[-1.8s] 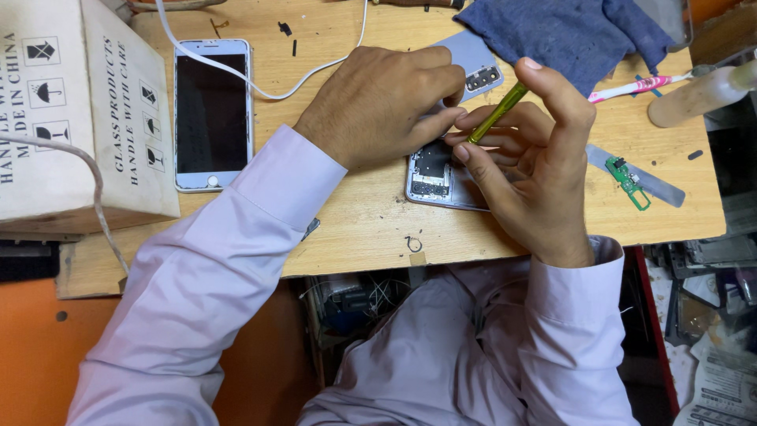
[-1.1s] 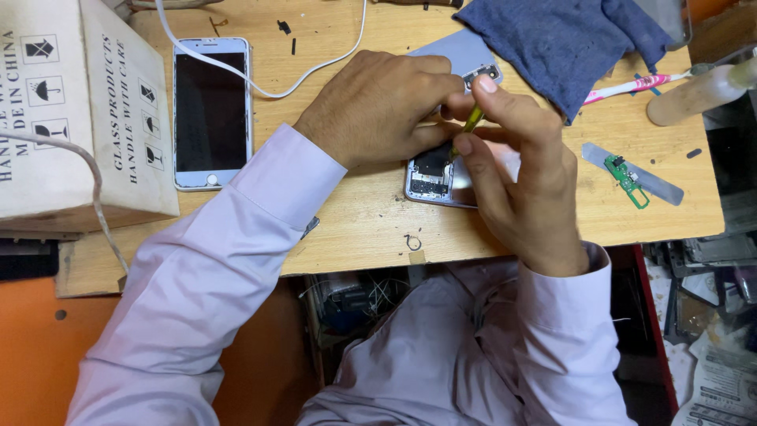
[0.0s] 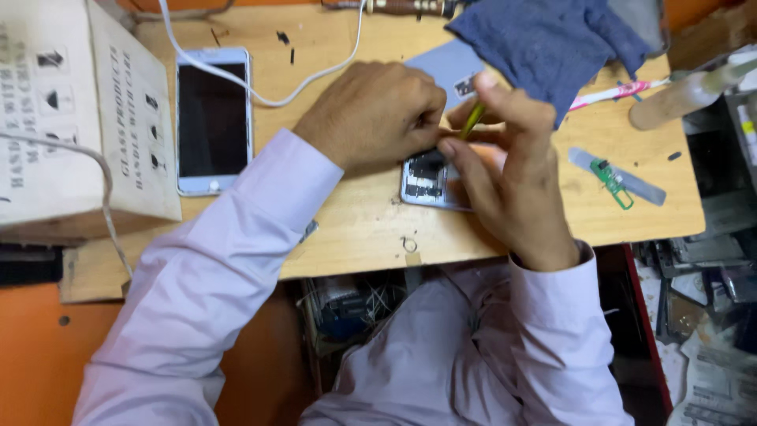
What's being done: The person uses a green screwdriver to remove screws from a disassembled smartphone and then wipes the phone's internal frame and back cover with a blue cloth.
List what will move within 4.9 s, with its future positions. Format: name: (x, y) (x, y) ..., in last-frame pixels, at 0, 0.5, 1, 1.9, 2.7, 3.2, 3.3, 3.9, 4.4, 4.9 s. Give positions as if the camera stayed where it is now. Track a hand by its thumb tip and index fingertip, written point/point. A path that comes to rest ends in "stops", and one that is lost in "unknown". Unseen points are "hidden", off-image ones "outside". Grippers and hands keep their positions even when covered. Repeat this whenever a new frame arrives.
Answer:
green screwdriver: (471, 121) (473, 137) (407, 45) hidden (398, 36) stops
disassembled smartphone: (455, 182) (453, 187) (479, 176) (479, 176) (479, 176) (479, 176) (479, 176) (488, 178) (476, 161) (474, 165)
blue cloth: (544, 45) (544, 45) (544, 45) outside (507, 350) (542, 366) (571, 366) (483, 206) (457, 168) (451, 158)
left hand: (446, 139)/(419, 128) (453, 139)/(419, 133) outside (467, 31)/(445, 33) (500, 335)/(492, 339) (519, 372)/(514, 359) (525, 382)/(520, 359) (446, 223)/(427, 132) (435, 216)/(410, 141) (435, 217)/(407, 138)
right hand: (450, 148)/(490, 95) (453, 156)/(505, 100) (436, 47)/(419, 31) outside (509, 352)/(502, 337) (594, 352)/(569, 357) (628, 319)/(599, 331) (479, 223)/(465, 189) (463, 204)/(457, 186) (464, 196)/(458, 183)

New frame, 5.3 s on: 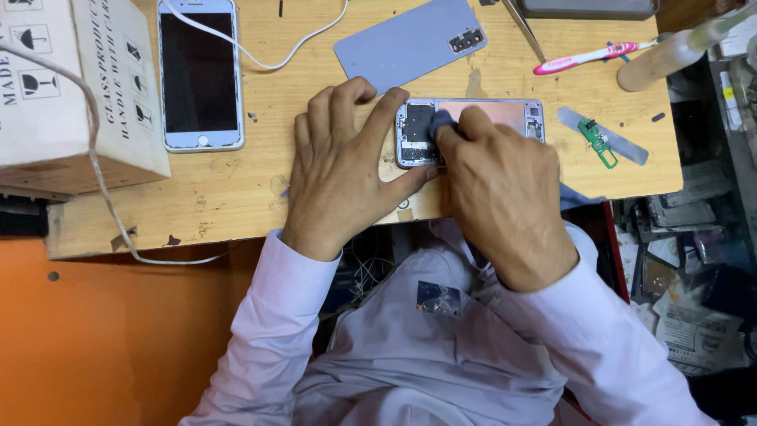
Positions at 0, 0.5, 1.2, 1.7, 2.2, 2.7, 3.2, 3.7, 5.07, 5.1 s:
blue cloth: (445, 125) (440, 134) (435, 131) (439, 154) (440, 147) (432, 120) (450, 177) (435, 179) (451, 195) (457, 194)
left hand: (428, 182)/(401, 97) (422, 179)/(390, 96) (421, 184)/(390, 104) (424, 177)/(392, 94) (420, 182)/(387, 101) (422, 185)/(392, 105) (414, 186)/(391, 106) (415, 187)/(393, 105) (427, 191)/(406, 122) (427, 190)/(406, 122)
right hand: (456, 162)/(453, 154) (457, 168)/(441, 153) (461, 164)/(446, 155) (471, 167)/(458, 161) (459, 174)/(442, 155) (462, 149)/(444, 134) (486, 201)/(459, 181) (471, 206)/(440, 180) (496, 219)/(461, 195) (498, 217)/(462, 193)

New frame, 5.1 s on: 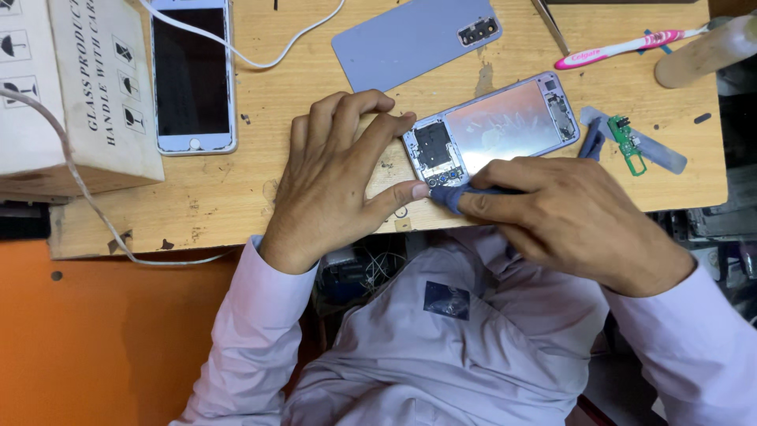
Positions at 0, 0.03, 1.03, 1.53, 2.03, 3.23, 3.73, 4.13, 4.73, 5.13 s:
blue cloth: (455, 196) (462, 196) (472, 204) (420, 168) (421, 146) (479, 169) (456, 126) (604, 204) (550, 181) (621, 375)
left hand: (429, 193)/(408, 119) (428, 193)/(408, 119) (423, 209)/(416, 124) (414, 205)/(410, 126) (419, 203)/(412, 125) (428, 207)/(409, 127) (427, 210)/(415, 130) (425, 207)/(412, 131) (429, 201)/(408, 119) (463, 296)/(475, 279)
right hand: (504, 224)/(466, 197) (506, 223)/(467, 195) (500, 240)/(473, 213) (432, 200)/(420, 170) (435, 179)/(418, 153) (485, 191)/(465, 166) (479, 172)/(463, 149) (469, 155)/(443, 126) (564, 206)/(557, 188) (685, 355)/(669, 345)

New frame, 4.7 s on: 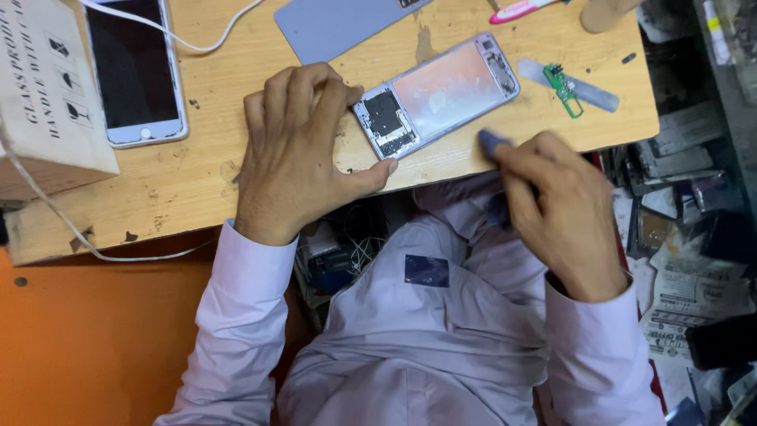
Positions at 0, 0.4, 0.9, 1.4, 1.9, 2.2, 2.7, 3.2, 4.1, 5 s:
disassembled smartphone: (435, 97) (430, 107) (430, 107) (430, 107) (430, 107) (402, 93) (360, 77) (350, 81) (295, 26) (295, 26)
light blue phone back cover: (345, 18) (345, 18) (345, 18) (345, 18) (363, 27) (312, 80) (471, 171) (483, 162) (438, 133) (439, 132)
blue cloth: (494, 146) (593, 325) (591, 347) (586, 355) (540, 169) (577, 184) (575, 234) (534, 248) (499, 138) (478, 102)
tinted plastic film: (427, 271) (427, 271) (441, 289) outside outside stops
left hand: (385, 177)/(352, 101) (431, 267)/(438, 246) (459, 292)/(459, 281) outside (362, 40)/(323, 15) (272, 81)/(248, 24) (494, 234)/(483, 184) (405, 146)/(412, 107) (475, 211)/(443, 152) (471, 208)/(440, 150)
right hand: (510, 167)/(502, 151) (646, 295)/(631, 290) (646, 322)/(636, 311) (637, 332)/(631, 317) (509, 170)/(537, 136) (432, 134)/(474, 87) (587, 189)/(592, 175) (530, 205)/(540, 181) (500, 177)/(484, 145) (487, 138)/(475, 122)

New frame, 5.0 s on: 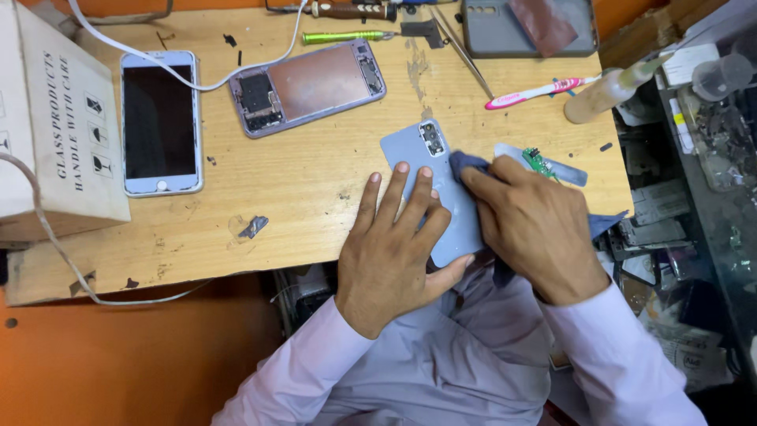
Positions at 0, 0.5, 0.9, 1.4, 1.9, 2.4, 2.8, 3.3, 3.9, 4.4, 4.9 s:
light blue phone back cover: (434, 193) (431, 193) (431, 199) (428, 197) (441, 192) (438, 192) (442, 196) (438, 192) (440, 201) (440, 196) (408, 189)
blue cloth: (471, 168) (509, 242) (503, 277) (503, 202) (503, 228) (506, 233) (515, 235) (493, 227) (499, 234) (555, 251) (456, 261)
left hand: (463, 265)/(435, 210) (469, 262)/(428, 196) (465, 248)/(456, 195) (472, 254)/(474, 205) (466, 257)/(468, 204) (463, 256)/(466, 204) (462, 259)/(469, 208) (457, 258)/(464, 207) (458, 262)/(465, 210) (419, 219)/(432, 196) (419, 225)/(407, 184)
right hand: (478, 201)/(468, 184) (521, 277)/(506, 246) (514, 287)/(517, 264) (501, 232)/(492, 207) (524, 263)/(501, 236) (533, 262)/(506, 241) (535, 259)/(500, 231) (521, 255)/(486, 228) (529, 255)/(500, 233) (569, 257)/(555, 232) (467, 293)/(459, 266)

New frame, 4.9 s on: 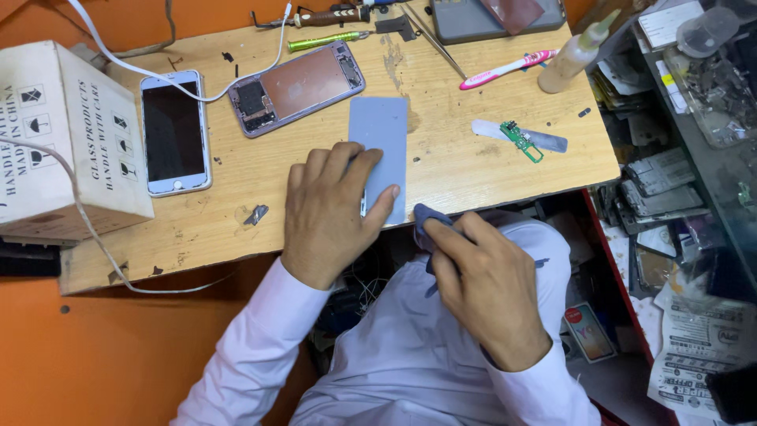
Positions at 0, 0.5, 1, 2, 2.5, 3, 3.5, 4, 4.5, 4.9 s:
blue cloth: (431, 225) (407, 155) (405, 212) (398, 202) (369, 178) (371, 175) (364, 178) (369, 190) (381, 148) (364, 128)
left hand: (392, 193)/(377, 156) (382, 191)/(376, 158) (362, 187)/(373, 155) (381, 219)/(337, 125) (386, 229)/(323, 142) (382, 219)/(323, 138) (377, 221)/(324, 147) (379, 219)/(324, 143) (384, 221)/(350, 162) (384, 219)/(355, 167)
right hand: (442, 254)/(434, 229) (407, 183)/(404, 172) (413, 224)/(397, 203) (413, 226)/(394, 204) (397, 214)/(379, 197) (388, 203)/(376, 189) (384, 208)/(378, 200) (385, 213)/(375, 201) (408, 180)/(393, 167) (375, 158)/(366, 144)

